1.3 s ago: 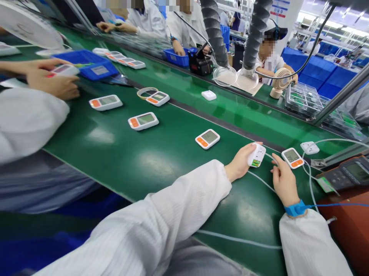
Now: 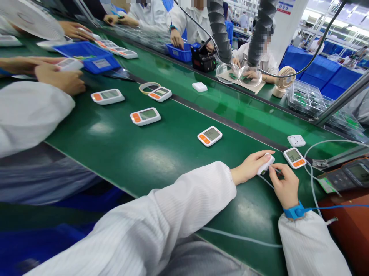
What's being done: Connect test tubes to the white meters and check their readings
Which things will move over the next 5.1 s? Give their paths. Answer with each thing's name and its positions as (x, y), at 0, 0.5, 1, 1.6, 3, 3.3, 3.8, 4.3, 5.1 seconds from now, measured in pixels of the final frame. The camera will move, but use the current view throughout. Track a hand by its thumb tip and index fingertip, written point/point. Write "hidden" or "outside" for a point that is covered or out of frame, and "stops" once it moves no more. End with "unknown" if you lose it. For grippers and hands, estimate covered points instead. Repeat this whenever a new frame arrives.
left hand: (273, 156)/(276, 153) (272, 156)/(275, 153) (272, 156)/(275, 153) (271, 155)/(274, 153) (270, 157)/(275, 155) (270, 157)/(274, 155) (271, 159)/(275, 156) (272, 159)/(275, 155) (275, 181)/(274, 149)

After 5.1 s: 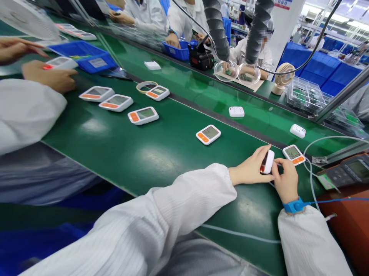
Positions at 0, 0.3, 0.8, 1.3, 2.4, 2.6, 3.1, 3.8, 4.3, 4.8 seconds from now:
white meter with orange buttons: (267, 162) (264, 156) (263, 150) stops
white meter with orange buttons: (208, 135) (208, 135) (208, 135) (246, 150) (257, 167) (257, 167) (257, 168) (257, 168) (257, 169) (258, 171)
translucent test tube: (272, 184) (272, 184) (256, 171) (276, 163) (269, 169) (269, 169) (269, 171) (270, 171) (269, 172) (268, 174)
left hand: (273, 178)/(272, 146) (269, 172)/(267, 143) (252, 144)/(250, 135) (251, 141)/(251, 136) (267, 157)/(269, 156) (267, 158)/(270, 157) (268, 159)/(272, 156) (268, 159)/(272, 156) (267, 160)/(270, 156) (267, 166)/(271, 158)
right hand: (274, 164)/(273, 164) (280, 165)/(279, 166) (262, 170)/(259, 170) (278, 167)/(273, 153) (267, 168)/(267, 170) (267, 169)/(266, 169) (267, 169)/(266, 173) (266, 170)/(265, 173) (265, 170)/(265, 173) (265, 173)/(264, 176)

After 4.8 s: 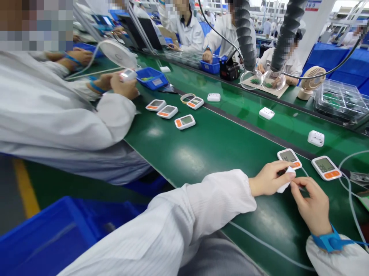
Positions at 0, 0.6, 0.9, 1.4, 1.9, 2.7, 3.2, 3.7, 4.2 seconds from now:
white meter with orange buttons: (286, 180) (285, 178) (286, 179) (293, 180) (316, 188) (319, 192) stops
white meter with orange buttons: (185, 122) (185, 122) (185, 122) (185, 122) (185, 122) (213, 131) (289, 182) (284, 187) (284, 188)
translucent test tube: (300, 186) (299, 184) (301, 186) (336, 249) (325, 228) (335, 241) stops
translucent test tube: (268, 248) (268, 248) (268, 248) (268, 248) (268, 248) (279, 251) (291, 240) (285, 235) (283, 238)
left hand: (297, 176)/(299, 168) (296, 172)/(298, 166) (297, 171)/(299, 168) (301, 179)/(296, 167) (282, 155)/(284, 155) (218, 136)/(212, 122) (289, 189)/(294, 166) (290, 176)/(297, 178) (292, 179)/(299, 180)
right hand: (292, 183)/(292, 186) (293, 181)/(291, 184) (293, 182)/(290, 184) (291, 190)/(297, 173) (327, 187)/(329, 184) (263, 215)/(256, 208) (294, 198)/(293, 193) (293, 194)/(292, 195) (292, 195)/(290, 197)

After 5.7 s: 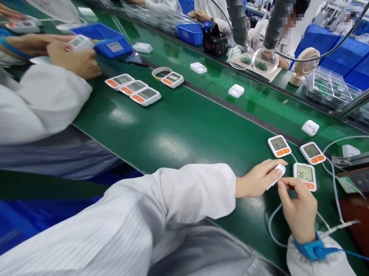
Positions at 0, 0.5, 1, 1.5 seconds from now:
right hand: (281, 182)/(279, 185) (282, 183)/(281, 184) (281, 184)/(280, 186) (287, 178)/(285, 179)

